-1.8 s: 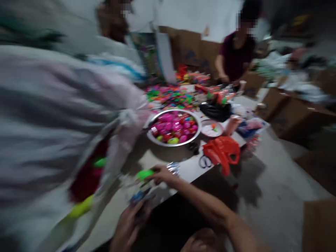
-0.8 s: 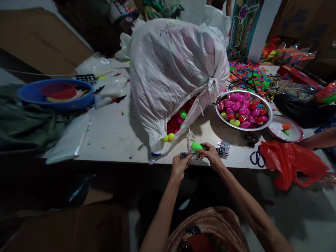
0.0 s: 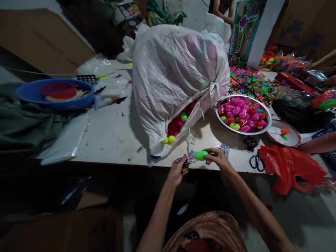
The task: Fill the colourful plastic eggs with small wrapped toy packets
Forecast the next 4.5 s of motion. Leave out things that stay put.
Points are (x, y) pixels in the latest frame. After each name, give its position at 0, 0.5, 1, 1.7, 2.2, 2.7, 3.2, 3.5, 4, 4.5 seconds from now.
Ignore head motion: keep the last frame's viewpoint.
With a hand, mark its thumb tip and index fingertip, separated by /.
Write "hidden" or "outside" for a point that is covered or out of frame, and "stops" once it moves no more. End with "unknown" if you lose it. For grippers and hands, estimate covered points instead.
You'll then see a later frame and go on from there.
green plastic egg: (201, 155) (198, 157) (199, 156) (202, 158) (226, 121) (247, 99) stops
yellow plastic egg: (171, 139) (171, 139) (171, 139) (171, 139) (171, 139) (171, 139) (170, 138) (180, 155) (192, 154) (191, 159)
bunch of small printed packets: (184, 160) (186, 157) (191, 155) (194, 161) (193, 159) (178, 158) (159, 164) (173, 161) (181, 162) (182, 164)
left hand: (188, 156)/(187, 161) (193, 156)/(192, 158) (200, 156)/(196, 158) (202, 161)/(200, 160) (196, 154)/(198, 154) (183, 158)/(183, 157) (168, 163)/(165, 164) (179, 162)/(178, 160) (180, 158)/(179, 163) (184, 158)/(185, 163)
right hand: (204, 157)/(202, 153) (200, 163)/(201, 155) (200, 162)/(202, 154) (202, 168)/(202, 142) (222, 127)/(226, 113) (195, 127)/(195, 125) (171, 143)/(172, 139) (183, 159)/(181, 153) (192, 160)/(192, 153) (191, 164)/(191, 156)

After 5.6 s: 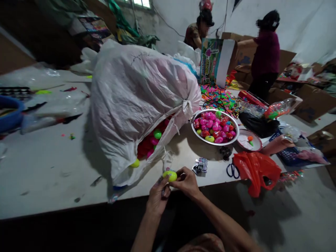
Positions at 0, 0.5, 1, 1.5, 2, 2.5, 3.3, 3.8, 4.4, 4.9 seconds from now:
yellow plastic egg: (171, 176) (176, 176) (220, 117) stops
pink plastic egg: hidden hidden hidden hidden hidden (160, 182) (160, 188) (156, 187) (160, 182) (188, 160)
bunch of small printed packets: (164, 188) (161, 189) (158, 191) (144, 193) (143, 193) (144, 193) (150, 193) hidden hidden hidden
left hand: (170, 177)/(168, 178) (178, 180)/(176, 181) (160, 188)/(159, 183) (144, 187)/(143, 193) (143, 192)/(139, 189) (146, 186)/(145, 190) (146, 187)/(151, 191) (152, 187)/(153, 179) (162, 184)/(162, 178) (178, 174)/(181, 168)
right hand: (171, 183)/(176, 177) (176, 186)/(175, 171) (220, 118)/(225, 114) (147, 157)/(146, 158) (148, 155)/(148, 157) (158, 185)/(158, 180) (155, 195)/(160, 188) (157, 196)/(161, 186) (164, 187)/(166, 181) (189, 162)/(190, 151)

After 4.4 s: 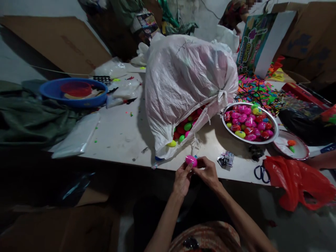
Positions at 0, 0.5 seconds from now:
pink plastic egg: (191, 162) (217, 148)
left hand: (193, 164)/(193, 158) (208, 159)/(209, 155)
right hand: (194, 167)/(196, 162) (219, 151)/(221, 140)

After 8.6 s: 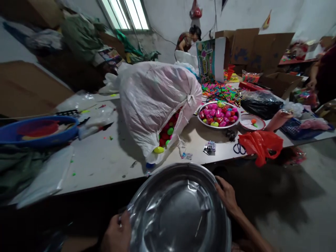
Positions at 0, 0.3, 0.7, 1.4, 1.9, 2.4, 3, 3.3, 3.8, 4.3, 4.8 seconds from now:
large steel basin: (177, 213) (214, 219) (226, 221) (210, 198) (215, 209) stops
green plastic egg: hidden hidden hidden hidden (208, 172) (204, 179) (201, 180) (203, 183) (206, 179) stops
small blue printed packet: (186, 155) (186, 155) (186, 155) (186, 155) (186, 155) (186, 155) (186, 155) (186, 155) (183, 155) (174, 160) (161, 174)
left hand: (128, 211)/(128, 219) (174, 207)/(174, 209) (184, 201)/(184, 199) (182, 185)/(183, 186) (191, 177)/(192, 187) (195, 179)/(198, 184) (200, 181)/(199, 177) (203, 185)/(205, 182) (179, 161)/(181, 161) (176, 163)/(177, 163) (157, 174)/(161, 179)
right hand: (216, 184)/(214, 177) (241, 177)/(238, 170) (242, 174)/(241, 166) (168, 133)/(165, 132) (206, 169)/(205, 170) (205, 181)/(207, 175) (202, 186)/(206, 180) (204, 188)/(203, 181) (190, 157)/(190, 155) (179, 163)/(179, 163) (157, 153)/(156, 152)

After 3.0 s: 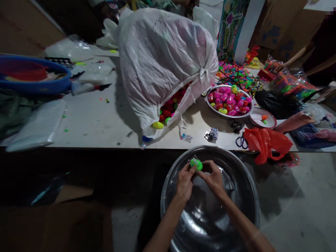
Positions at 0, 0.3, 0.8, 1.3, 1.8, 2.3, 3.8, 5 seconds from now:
yellow plastic egg: (158, 125) (158, 125) (158, 125) (158, 125) (153, 130) (165, 125) (193, 164) (192, 173)
small blue printed packet: (186, 137) (186, 137) (182, 136) (172, 139) (156, 151) (156, 155) (195, 164) (192, 173)
left hand: (196, 166)/(196, 162) (198, 171)/(201, 168) (177, 141)/(178, 141) (173, 142)/(174, 143) (152, 149)/(155, 155) (152, 154)/(158, 159) (199, 168)/(197, 163) (191, 172)/(193, 171)
right hand: (198, 172)/(202, 167) (199, 173)/(199, 167) (188, 139)/(189, 137) (177, 143)/(176, 143) (154, 127)/(153, 126) (162, 127)/(163, 123) (200, 170)/(197, 165) (193, 183)/(194, 161)

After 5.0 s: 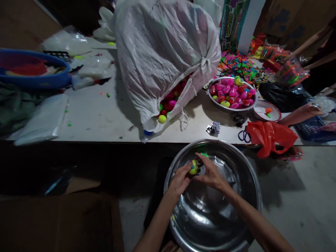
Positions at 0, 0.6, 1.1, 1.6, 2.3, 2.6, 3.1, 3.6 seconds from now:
yellow plastic egg: (193, 167) (200, 166) (195, 163) stops
yellow plastic egg: (162, 118) (162, 118) (162, 118) (162, 118) (172, 125) (176, 128) (197, 145) (198, 150)
bunch of small printed packets: (215, 127) (215, 127) (216, 124) (207, 136) (151, 155) (155, 153) (181, 157) hidden
left hand: (192, 165)/(194, 164) (199, 144)/(198, 144) (216, 124)/(214, 123) (207, 138)/(206, 136) (159, 150)/(157, 150) (166, 149)/(164, 151) (189, 155)/(187, 154) unknown
right hand: (195, 175)/(195, 154) (201, 169)/(202, 151) (213, 158)/(213, 153) (209, 142)/(208, 140) (155, 121)/(151, 119) (171, 130)/(171, 125) (196, 146)/(197, 144) (200, 151)/(202, 146)

